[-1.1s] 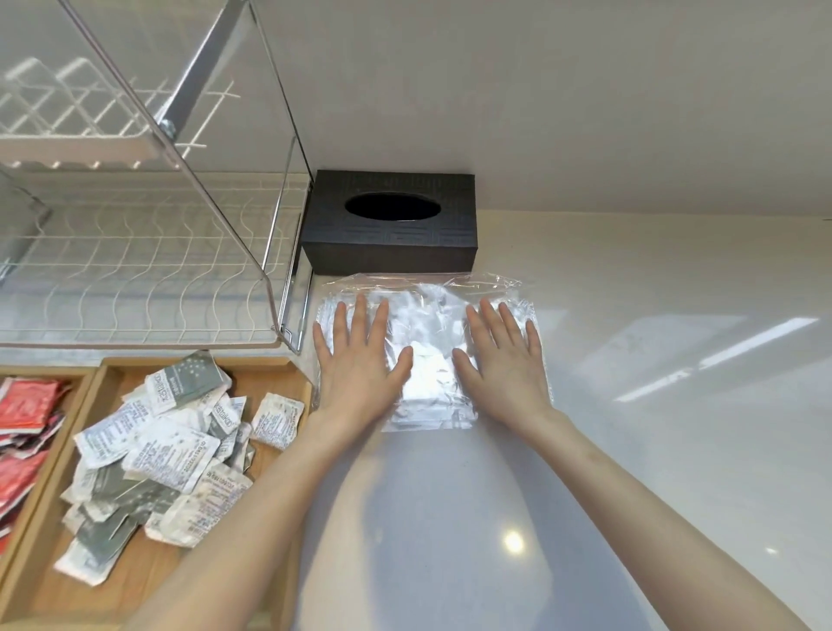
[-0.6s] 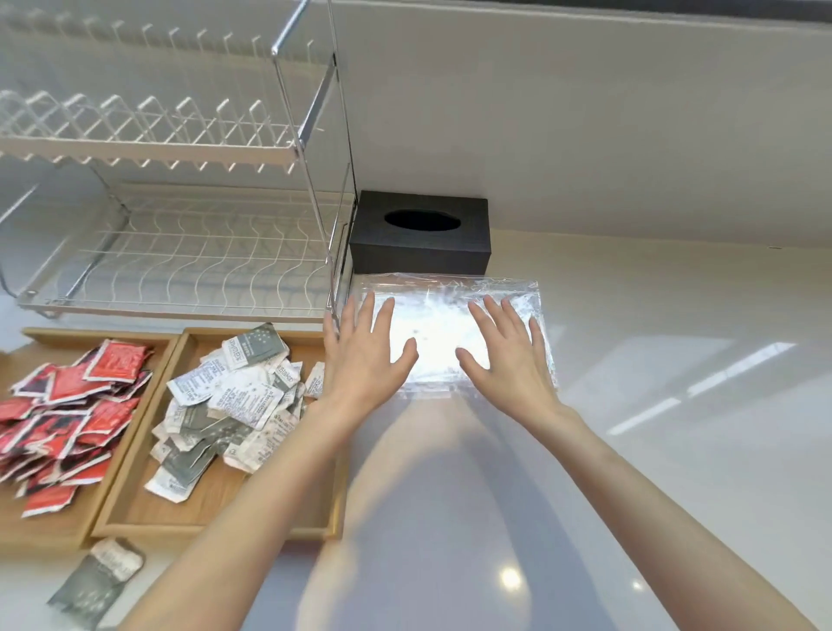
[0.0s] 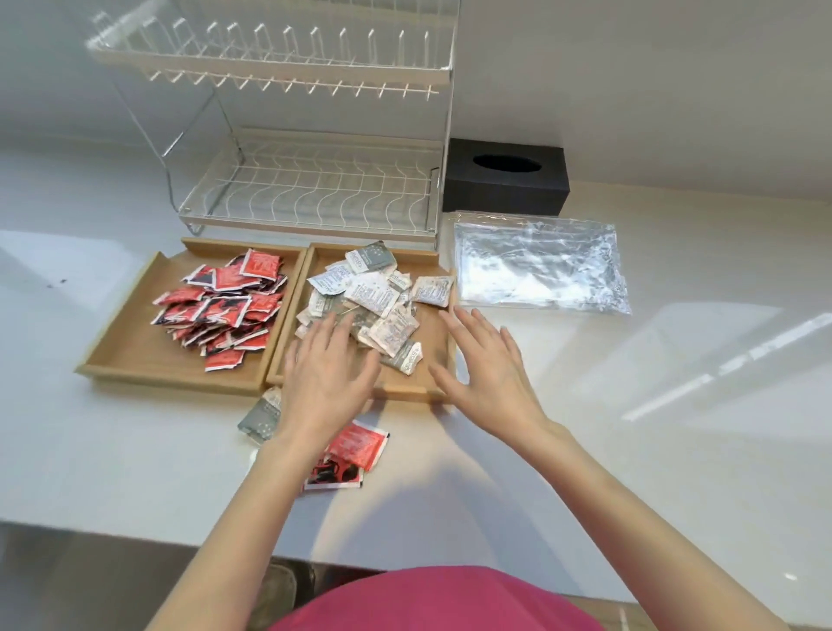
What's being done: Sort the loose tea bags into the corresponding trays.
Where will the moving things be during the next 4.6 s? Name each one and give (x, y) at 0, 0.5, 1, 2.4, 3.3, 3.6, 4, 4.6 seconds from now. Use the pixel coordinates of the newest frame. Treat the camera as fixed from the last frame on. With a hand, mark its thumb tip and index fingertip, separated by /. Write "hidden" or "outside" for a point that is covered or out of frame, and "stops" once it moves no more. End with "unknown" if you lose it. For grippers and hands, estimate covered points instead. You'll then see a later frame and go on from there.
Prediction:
red tea bag: (359, 445) (359, 445) (359, 440) (229, 349) stops
red and black tea bag: (334, 472) (334, 472) (329, 468) (185, 358) stops
gray-green and white tea bag: (261, 418) (261, 418) (261, 418) (261, 418) (273, 420) (273, 380) (318, 347) (324, 346)
gray-green and white tea bag: hidden hidden (221, 470) (221, 470) (251, 463) (308, 386) (352, 350) (359, 360)
left hand: (373, 349)/(348, 309) (326, 443)/(314, 401) (334, 464)/(326, 436) (186, 354)/(184, 332) (264, 416)/(262, 409) (267, 374)/(273, 361) (310, 346)/(322, 325) (316, 354)/(328, 323)
right hand: (427, 362)/(434, 306) (347, 444)/(349, 404) (350, 458)/(369, 421) (248, 358)/(244, 344) (279, 458)/(275, 452) (332, 383)/(327, 375) (368, 342)/(364, 335) (359, 366)/(363, 335)

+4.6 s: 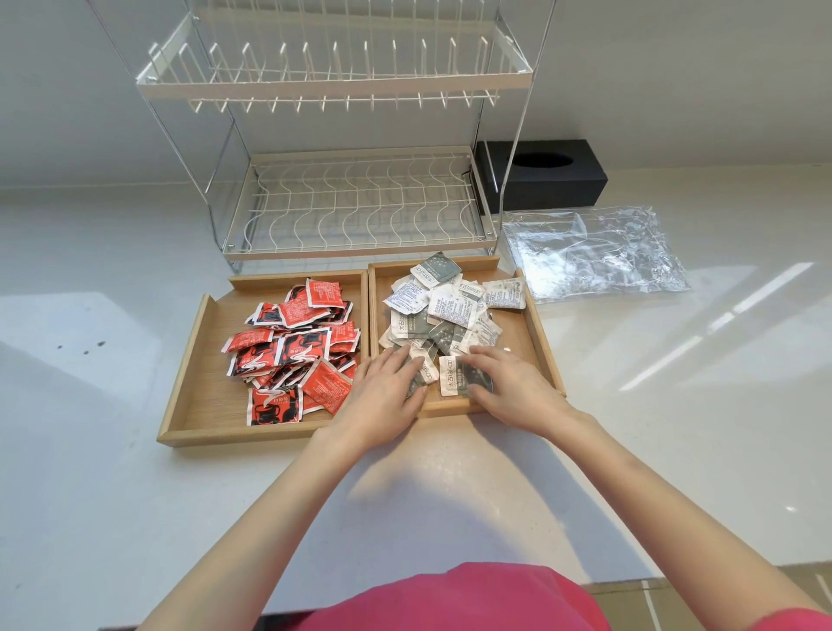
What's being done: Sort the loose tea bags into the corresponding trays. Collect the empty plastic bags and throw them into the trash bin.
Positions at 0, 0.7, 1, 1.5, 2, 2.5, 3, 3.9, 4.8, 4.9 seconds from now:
stack of clear plastic bags: (593, 252) (593, 252) (593, 252) (593, 252) (588, 252) (604, 270) (646, 323) outside outside outside
left hand: (425, 378)/(423, 343) (556, 349)/(538, 305) (612, 324)/(580, 300) (616, 282)/(622, 286) (606, 272)/(607, 278) (595, 282)/(591, 278) (603, 317)/(551, 315) outside outside outside
right hand: (468, 382)/(458, 350) (595, 344)/(579, 299) (640, 319)/(619, 278) (615, 217)/(605, 194) (589, 245)/(586, 219) (614, 257)/(622, 247) (677, 293)/(667, 291) (492, 625)/(492, 610) outside outside

